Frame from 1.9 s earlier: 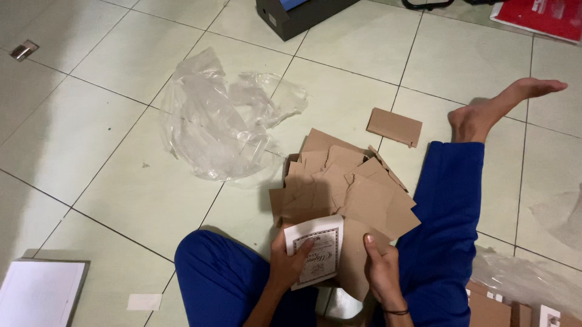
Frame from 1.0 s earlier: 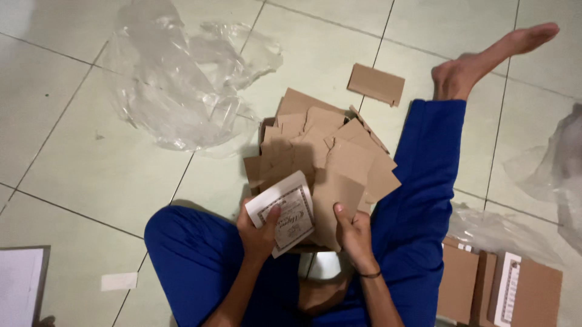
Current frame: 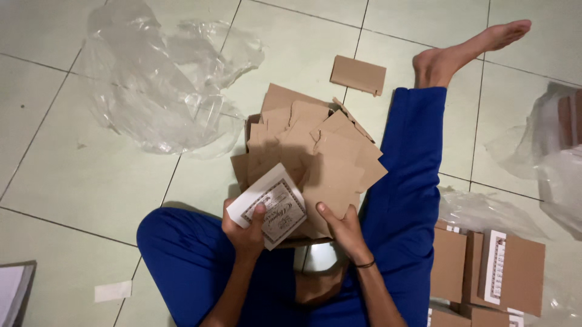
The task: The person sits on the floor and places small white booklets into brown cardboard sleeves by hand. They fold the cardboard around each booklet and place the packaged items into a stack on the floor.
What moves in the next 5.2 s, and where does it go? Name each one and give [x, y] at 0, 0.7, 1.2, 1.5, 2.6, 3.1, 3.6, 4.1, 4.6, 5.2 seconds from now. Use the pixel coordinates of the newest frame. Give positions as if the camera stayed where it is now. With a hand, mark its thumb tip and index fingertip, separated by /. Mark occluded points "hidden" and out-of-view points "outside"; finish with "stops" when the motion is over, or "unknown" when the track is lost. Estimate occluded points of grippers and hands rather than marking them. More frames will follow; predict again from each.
white booklet with ornate border: [269, 206] [271, 207] [269, 204] [267, 203] [258, 206] [264, 194] [322, 205] [329, 226] outside [444, 258]
torn brown cardboard cover piece: [332, 191] [332, 190] [334, 188] [334, 187] [346, 182] [336, 159] [336, 159] [336, 159] [336, 159] hidden
left hand: [264, 209]/[252, 211] [264, 210]/[254, 211] [265, 208]/[253, 210] [262, 208]/[248, 210] [247, 214]/[230, 212] [245, 206]/[233, 207] [280, 210]/[267, 186] [308, 219]/[304, 224] [437, 317]/[421, 317] [429, 253]/[420, 244]
right hand: [313, 199]/[323, 208] [325, 195]/[325, 212] [332, 193]/[329, 201] [334, 200]/[333, 208] [347, 198]/[339, 209] [311, 225]/[304, 222] [354, 217]/[351, 201] [351, 239]/[350, 219] outside [431, 275]/[433, 260]

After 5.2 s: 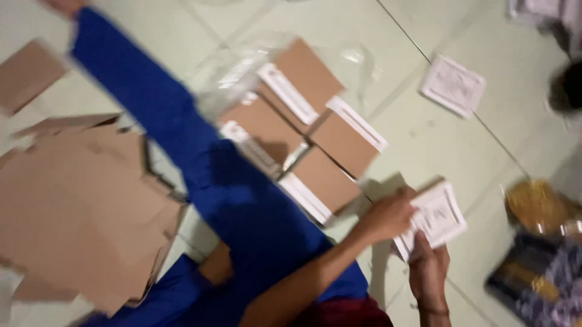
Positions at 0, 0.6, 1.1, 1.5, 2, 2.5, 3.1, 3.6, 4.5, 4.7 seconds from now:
white booklet with ornate border: [431, 219] [452, 214] [452, 214] [452, 214] hidden hidden hidden hidden hidden hidden
white booklet with ornate border: [320, 184] [320, 184] [388, 167] [425, 179] [395, 143] [210, 124] [204, 122] [277, 143] stops
torn brown cardboard cover piece: hidden hidden hidden hidden hidden hidden [299, 163] [313, 170] stops
left hand: [416, 216]/[408, 208] [376, 158]/[378, 143] [344, 190]/[336, 157] [389, 191]/[386, 167] [333, 178]/[323, 166] [260, 163]/[256, 168] [256, 166]/[249, 170] [277, 161]/[248, 151] [261, 161]/[248, 161] [262, 163]/[248, 162]
right hand: [420, 236]/[421, 222] [361, 225]/[371, 208] [356, 206]/[383, 192] [413, 226]/[426, 224] [363, 198]/[387, 179] [269, 186]/[291, 147] [299, 180]/[300, 152] [310, 149]/[311, 167] [318, 150]/[313, 160] [318, 150]/[315, 162]

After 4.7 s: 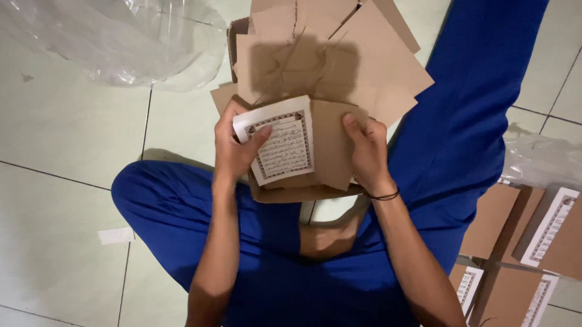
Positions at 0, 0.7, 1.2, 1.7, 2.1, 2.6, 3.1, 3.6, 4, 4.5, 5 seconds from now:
white booklet with ornate border: [278, 142] [289, 160] [285, 160] [281, 160] [278, 156] [280, 153] [279, 153] [279, 151] [279, 150] [274, 152] [259, 167]
torn brown cardboard cover piece: [336, 144] [333, 154] [331, 157] [326, 160] [328, 158] [324, 144] [330, 143] [333, 145] [334, 146] [333, 150] [322, 159]
left hand: [271, 132]/[252, 128] [308, 100]/[293, 129] [296, 99]/[291, 122] [287, 95]/[290, 123] [270, 89]/[284, 119] [260, 81]/[267, 118] [255, 77]/[255, 118] [250, 75]/[257, 114] [249, 81]/[264, 115] [243, 78]/[270, 117] [203, 88]/[257, 129]
right hand: [347, 119]/[341, 133] [341, 133]/[344, 155] [330, 145]/[340, 175] [331, 136]/[330, 162] [333, 133]/[331, 153] [328, 166]/[363, 184] [335, 161]/[355, 180] [345, 158]/[341, 163] [344, 171]/[367, 196] [354, 169]/[348, 162] [351, 171]/[347, 179]

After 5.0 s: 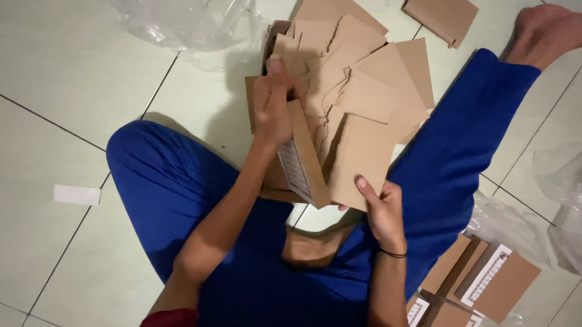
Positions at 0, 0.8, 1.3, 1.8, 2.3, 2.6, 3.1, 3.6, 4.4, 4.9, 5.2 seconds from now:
white booklet with ornate border: [298, 154] [331, 189] [353, 147] [345, 163] [348, 154] [343, 162] [354, 167] [367, 169] [363, 167] [363, 167] [369, 165]
torn brown cardboard cover piece: [362, 162] [387, 142] [387, 142] hidden hidden hidden hidden hidden hidden hidden hidden
torn brown cardboard cover piece: hidden hidden hidden [318, 141] [292, 132] [301, 152] [301, 153] [328, 146] [309, 169] [308, 163] [322, 145]
left hand: [278, 67]/[304, 120] [330, 156]/[350, 179] [354, 168]/[321, 129] [334, 141]/[322, 111] [277, 108]/[279, 111] [338, 130]/[296, 138] [314, 131]/[301, 111] [331, 133]/[340, 118] [349, 133]/[350, 131] [341, 125]/[340, 127] [352, 137]/[322, 108]
right hand: [357, 185]/[349, 191] [338, 189]/[331, 173] [354, 167]/[363, 161] [341, 179]/[356, 169] [366, 173]/[372, 165] [358, 183]/[363, 166] [354, 162]/[361, 174] [375, 166]/[378, 184] [368, 164]/[373, 178] [369, 163]/[374, 176] [379, 156]/[383, 169]

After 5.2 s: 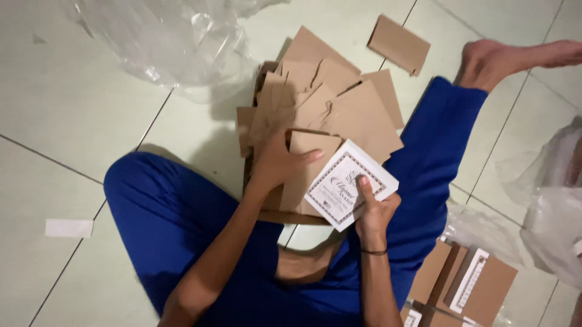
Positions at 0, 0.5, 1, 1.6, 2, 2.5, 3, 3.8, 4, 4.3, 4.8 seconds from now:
white booklet with ornate border: [351, 184] [351, 188] [361, 185] [362, 182] [363, 183] [367, 183] [369, 181] [369, 186] [372, 182] [362, 190] [377, 234]
torn brown cardboard cover piece: [307, 168] [308, 170] [307, 165] [307, 152] [300, 149] [306, 153] [285, 131] [283, 137] stops
left hand: [333, 159]/[305, 136] [313, 149]/[315, 154] [311, 146]/[313, 153] [307, 151]/[296, 175] [303, 150]/[286, 168] [322, 163]/[307, 164] [293, 143]/[267, 155] [341, 168]/[338, 170] [342, 163]/[337, 167] [356, 184]/[341, 174] [365, 204]/[356, 212]
right hand: [359, 175]/[363, 187] [362, 187]/[362, 184] [374, 184]/[375, 175] [378, 182]/[379, 175] [378, 182]/[379, 176] [383, 182]/[381, 176] [391, 182]/[392, 175] [392, 185]/[386, 170] [399, 176]/[386, 171] [379, 178]/[376, 179] [370, 249]/[382, 234]

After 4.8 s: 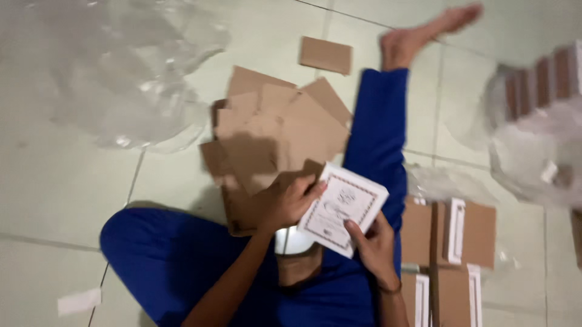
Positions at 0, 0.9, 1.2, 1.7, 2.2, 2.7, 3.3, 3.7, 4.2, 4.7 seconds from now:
white booklet with ornate border: [342, 209] outside outside outside hidden hidden hidden hidden hidden hidden
white booklet in brown cardboard sleeve: [471, 233] [471, 233] [471, 233] [458, 241] [455, 232] [269, 162] [269, 171] [255, 178] [257, 180] [264, 182]
left hand: [327, 188]/[325, 199] [448, 271]/[450, 274] [445, 253]/[440, 230] [453, 252]/[445, 230] [455, 227]/[444, 212] [268, 167]/[255, 162] [251, 167]/[218, 148] [245, 177]/[253, 187] [239, 185]/[248, 178] [256, 185]/[247, 166]
right hand: [349, 228]/[356, 212] outside [482, 296]/[489, 303] [453, 254]/[477, 268] [447, 246]/[468, 257] [303, 186]/[305, 192] [275, 182]/[284, 193] [246, 191]/[253, 174] [278, 186]/[278, 163] [316, 164]/[319, 183]

